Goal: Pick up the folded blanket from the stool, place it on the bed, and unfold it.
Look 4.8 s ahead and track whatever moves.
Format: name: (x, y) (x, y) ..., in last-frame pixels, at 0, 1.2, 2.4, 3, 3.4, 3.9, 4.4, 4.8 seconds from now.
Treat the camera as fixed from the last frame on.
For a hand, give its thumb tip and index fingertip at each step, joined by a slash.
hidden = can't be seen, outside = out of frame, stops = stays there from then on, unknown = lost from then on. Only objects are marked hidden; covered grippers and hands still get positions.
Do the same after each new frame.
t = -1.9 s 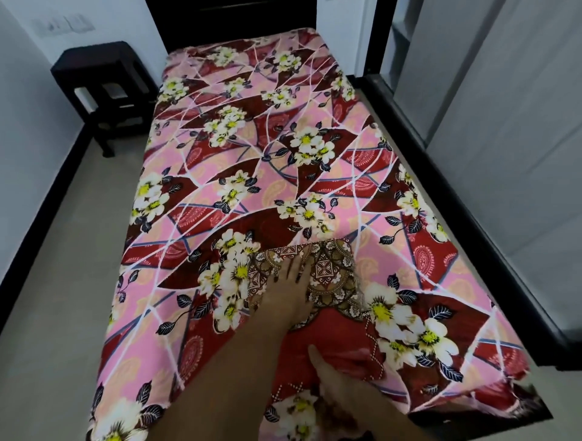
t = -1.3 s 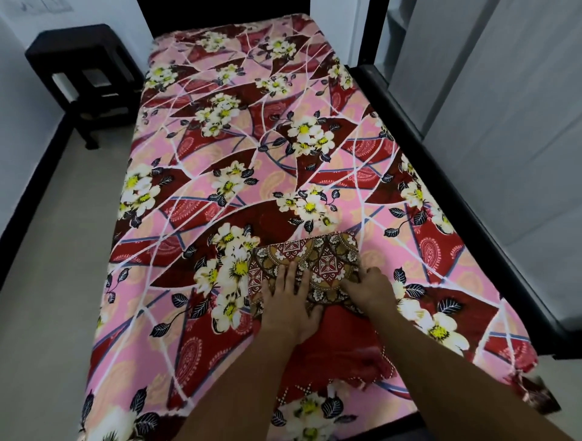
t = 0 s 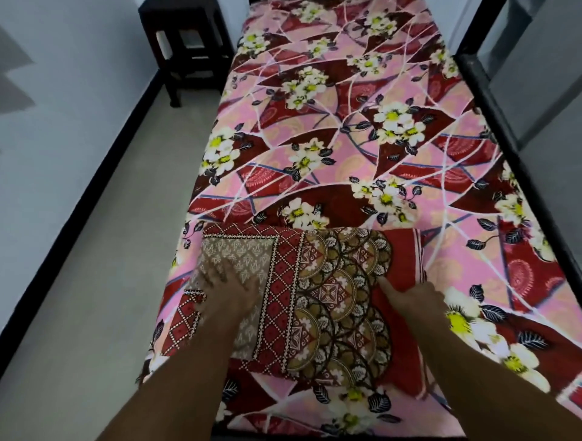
red patterned blanket: (305, 305) (336, 303) (338, 297) (336, 287) (339, 295) (348, 293) (348, 293) (340, 290)
left hand: (256, 271)/(222, 257) (311, 375)/(325, 322) (224, 312)/(231, 296) (218, 263)/(205, 259) (234, 335)/(216, 327) (242, 261)/(243, 267) (244, 258)/(245, 263) (217, 302)/(215, 300)
right hand: (376, 277)/(423, 294) (377, 383)/(361, 348) (406, 310)/(406, 288) (427, 253)/(431, 243) (423, 343)/(423, 330) (323, 365)/(330, 306) (371, 377)/(369, 321) (440, 342)/(430, 330)

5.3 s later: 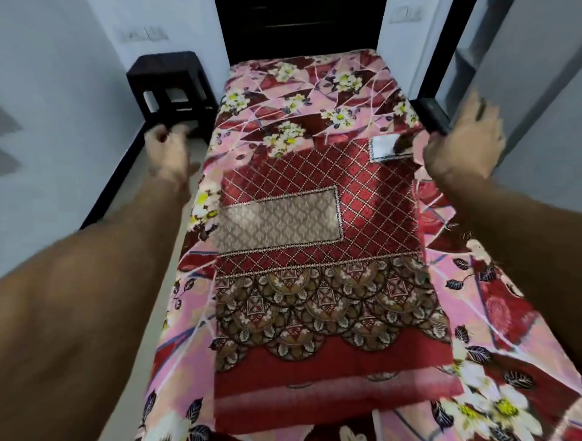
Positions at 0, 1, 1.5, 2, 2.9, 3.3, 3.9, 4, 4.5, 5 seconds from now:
red patterned blanket: (327, 273) (323, 297) (329, 287) (327, 278) (334, 267) (327, 271) (319, 270) (319, 271) (326, 270) (325, 274)
left hand: (189, 127)/(181, 136) (365, 356)/(347, 328) (384, 254)/(371, 268) (340, 255)/(341, 264) (372, 250)/(375, 262) (378, 254)/(377, 269) (331, 245)/(335, 256) (337, 247)/(340, 260) (375, 255)/(371, 276) (388, 277)/(385, 291)
right hand: (439, 137)/(475, 91) (432, 323)/(446, 322) (380, 314)/(373, 298) (392, 286)/(385, 291) (417, 261)/(417, 272) (393, 258)/(391, 262) (423, 270)/(428, 282) (408, 258)/(426, 270) (390, 282)/(396, 291) (421, 290)/(417, 297)

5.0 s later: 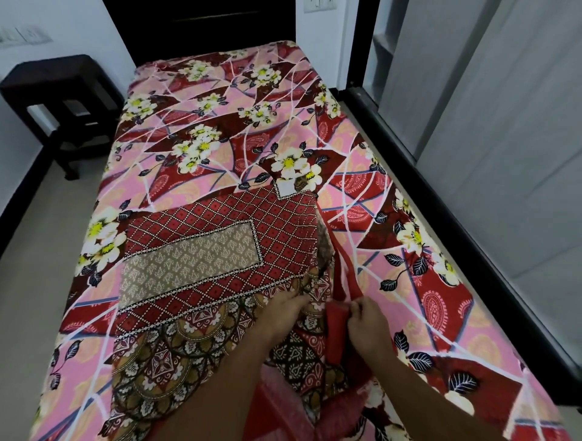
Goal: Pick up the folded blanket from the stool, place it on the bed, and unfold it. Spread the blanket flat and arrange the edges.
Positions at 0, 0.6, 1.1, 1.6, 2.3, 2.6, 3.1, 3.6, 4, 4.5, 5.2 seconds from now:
red patterned blanket: (241, 305) (249, 304) (238, 305) (276, 337) (225, 332) (208, 313) (183, 316) (220, 330) (205, 349) (146, 379) (252, 334)
left hand: (311, 296)/(313, 311) (258, 280)/(240, 299) unknown
right hand: (352, 301)/(349, 311) (317, 322)/(368, 306) (430, 260)/(433, 257) (363, 332)/(365, 313) (196, 282)/(205, 276) (121, 288)/(141, 273) (77, 308)/(88, 287) (171, 306)/(181, 276) (129, 367)/(135, 341) outside (293, 298)/(301, 273)

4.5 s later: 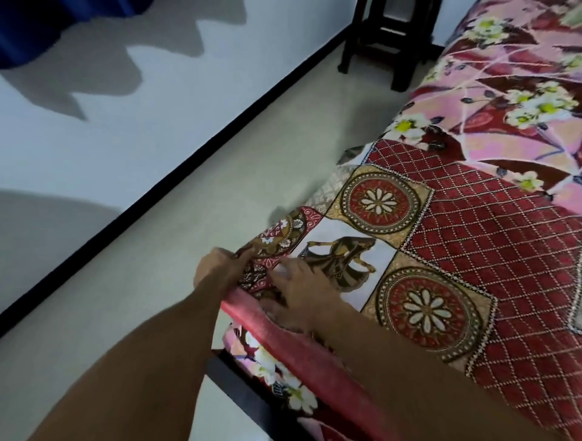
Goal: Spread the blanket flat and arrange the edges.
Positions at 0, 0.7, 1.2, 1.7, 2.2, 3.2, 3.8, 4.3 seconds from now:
red patterned blanket: (436, 282) (544, 334) outside outside outside (555, 320) outside outside
left hand: (257, 246)/(240, 270) (577, 348)/(574, 300) outside outside outside outside outside outside
right hand: (262, 298)/(270, 268) outside outside outside outside outside outside outside

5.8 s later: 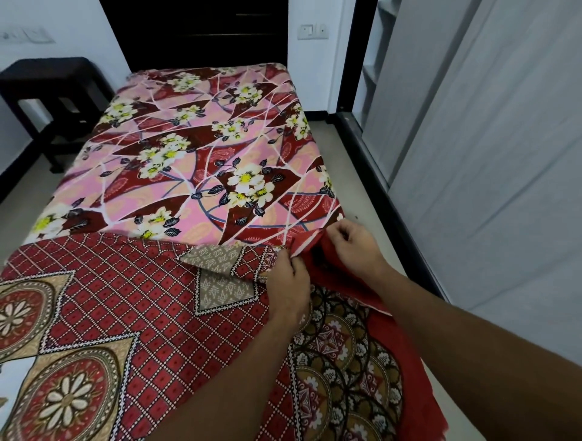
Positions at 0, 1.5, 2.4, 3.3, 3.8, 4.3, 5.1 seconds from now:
red patterned blanket: (209, 336) hidden hidden hidden hidden (24, 333) outside

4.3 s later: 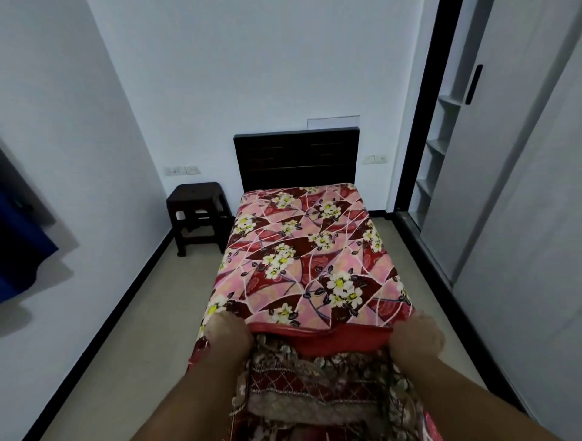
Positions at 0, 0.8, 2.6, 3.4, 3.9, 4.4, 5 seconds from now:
red patterned blanket: (318, 391) (305, 255) (304, 213) (294, 272) (299, 334) (297, 395) (282, 424)
left hand: (242, 334)/(238, 336) (222, 171)/(226, 150) (205, 146)/(207, 124) (212, 311)/(202, 292) (214, 416)/(213, 402) outside outside
right hand: (401, 329)/(407, 330) (406, 155)/(399, 144) (406, 110)/(410, 91) (385, 288)/(387, 279) (392, 408)/(392, 402) unknown

